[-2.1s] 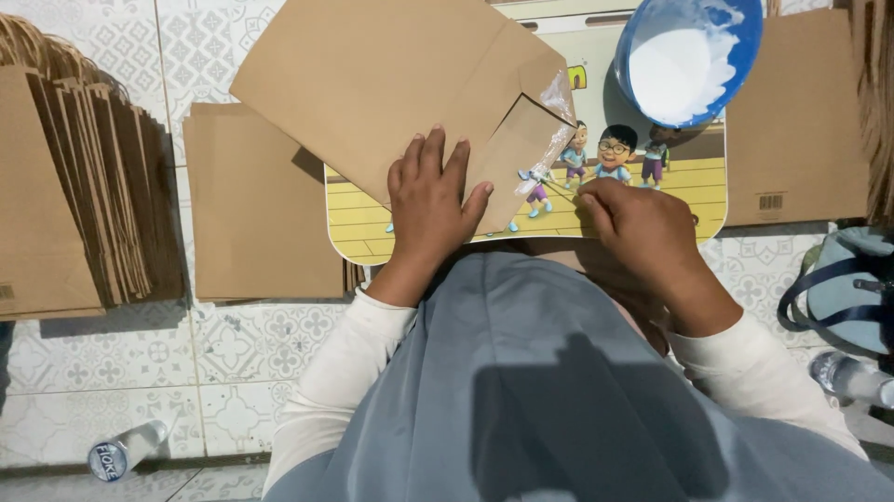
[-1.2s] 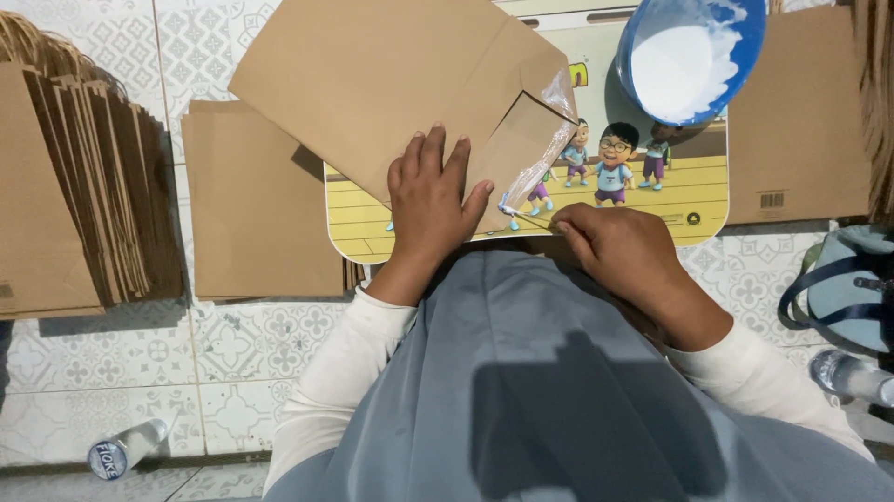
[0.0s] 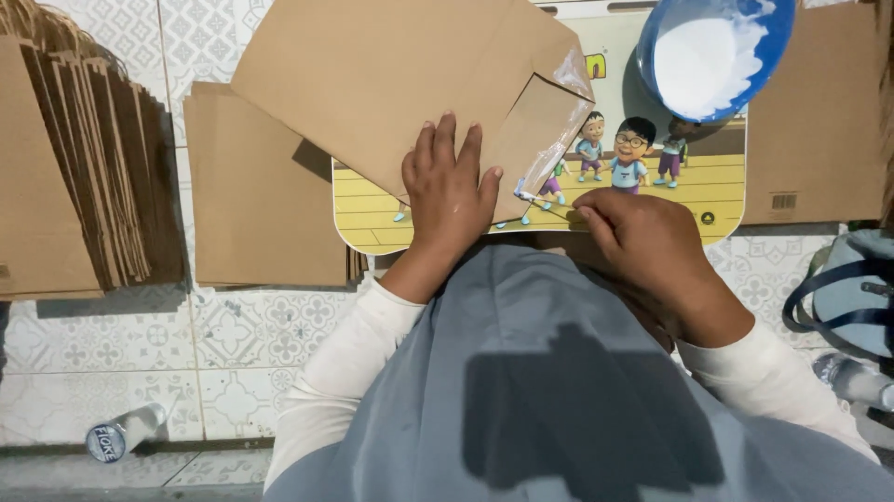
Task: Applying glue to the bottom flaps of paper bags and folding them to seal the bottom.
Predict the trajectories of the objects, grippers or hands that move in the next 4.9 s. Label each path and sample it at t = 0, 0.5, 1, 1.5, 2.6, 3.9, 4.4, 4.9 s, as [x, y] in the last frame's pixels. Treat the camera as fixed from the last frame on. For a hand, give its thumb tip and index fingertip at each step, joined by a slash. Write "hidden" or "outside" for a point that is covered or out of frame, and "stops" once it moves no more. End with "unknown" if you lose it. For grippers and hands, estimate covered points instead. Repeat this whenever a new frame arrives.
thin glue brush: [564, 213] [605, 174] [621, 140] [582, 193] [570, 211] [570, 217] [594, 189] [590, 186]
left hand: [498, 170]/[477, 128] [501, 170]/[480, 129] [500, 178]/[484, 132] [483, 206]/[475, 151] [503, 200]/[484, 143] [494, 203]/[483, 147] stops
right hand: [588, 214]/[584, 207] [616, 190]/[620, 178] [632, 154]/[637, 143] [603, 201]/[599, 188] [586, 221]/[581, 207] [594, 220]/[586, 209] [619, 200]/[613, 189] [616, 198]/[610, 185]

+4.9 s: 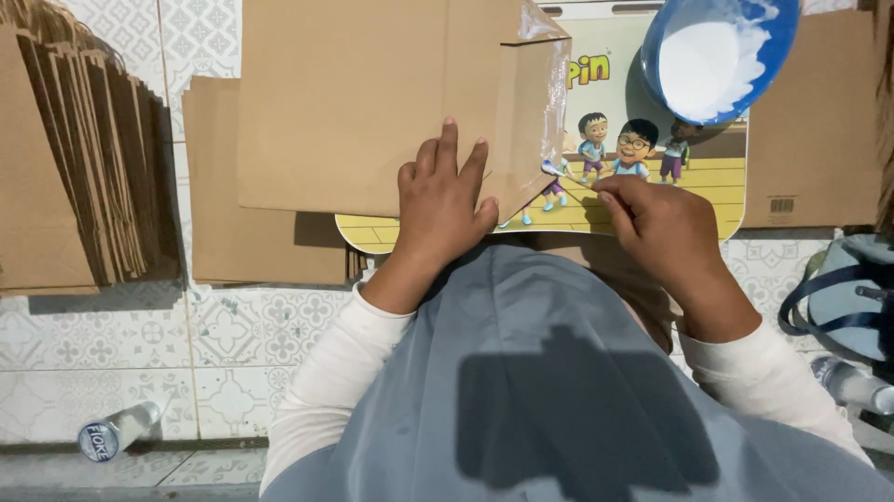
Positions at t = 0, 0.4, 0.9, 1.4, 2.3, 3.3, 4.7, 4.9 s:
brown paper bag: [402, 95] [402, 94] [404, 93] [416, 84] [420, 80] [452, 86] [474, 85] [473, 84]
thin glue brush: [587, 187] [586, 182] [589, 178] [610, 170] [600, 181] [740, 102] [725, 117] [725, 117]
left hand: [490, 205]/[481, 147] [491, 203]/[481, 146] [491, 203]/[482, 144] [484, 204]/[486, 146] [470, 208]/[482, 151] [447, 206]/[460, 181] [450, 239]/[447, 156] [447, 202]/[444, 140]
right hand: [613, 199]/[606, 186] [611, 194]/[605, 181] [614, 189]/[605, 179] [636, 187]/[629, 172] [621, 203]/[616, 190] [761, 118]/[760, 105] [559, 196]/[555, 140] [554, 180]/[558, 131]

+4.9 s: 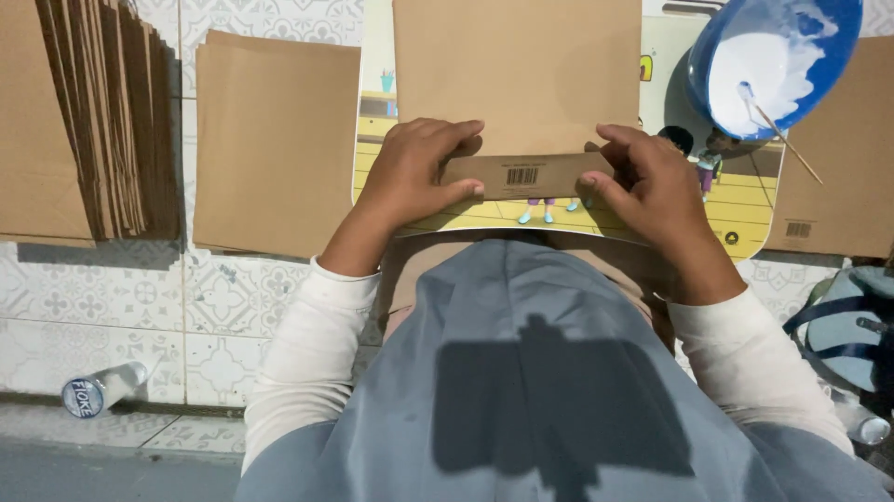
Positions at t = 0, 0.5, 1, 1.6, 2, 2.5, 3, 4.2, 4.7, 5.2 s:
left hand: [477, 193]/[481, 128] [478, 177]/[484, 131] [484, 163]/[489, 132] [484, 162]/[497, 141] [483, 160]/[499, 141] [483, 162]/[497, 140] [486, 164]/[498, 141] [491, 166]/[497, 141] [488, 160]/[498, 124] [568, 125]/[531, 46]
right hand: [589, 181]/[600, 131] [587, 165]/[599, 125] [550, 177]/[555, 143] [538, 184]/[541, 149] [538, 184]/[541, 149] [537, 185]/[541, 149] [538, 184]/[542, 151] [544, 186]/[545, 149] [533, 150]/[535, 106] [485, 115]/[502, 46]

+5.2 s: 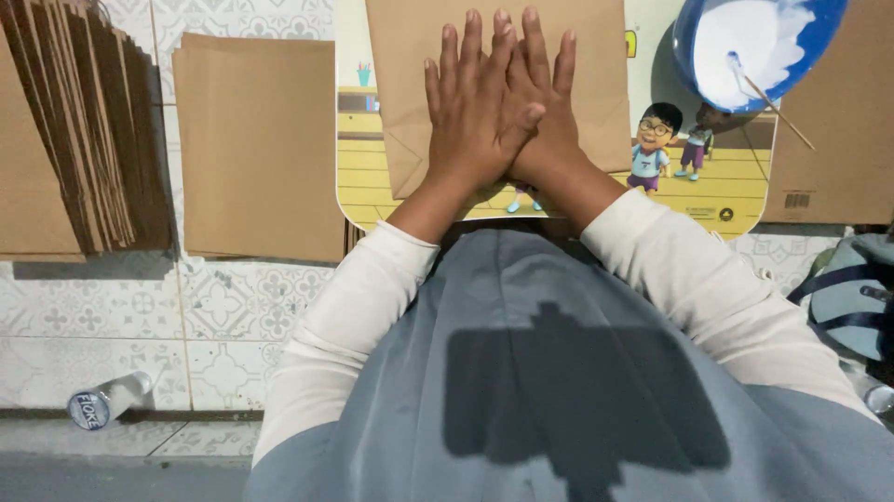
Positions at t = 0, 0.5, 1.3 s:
brown paper bag: [500, 63] [491, 48] [484, 47]
left hand: [548, 110]/[505, 30] [503, 87]/[477, 19] [547, 104]/[497, 20]
right hand: [463, 104]/[475, 31] [521, 75]/[533, 14] [432, 79]/outside

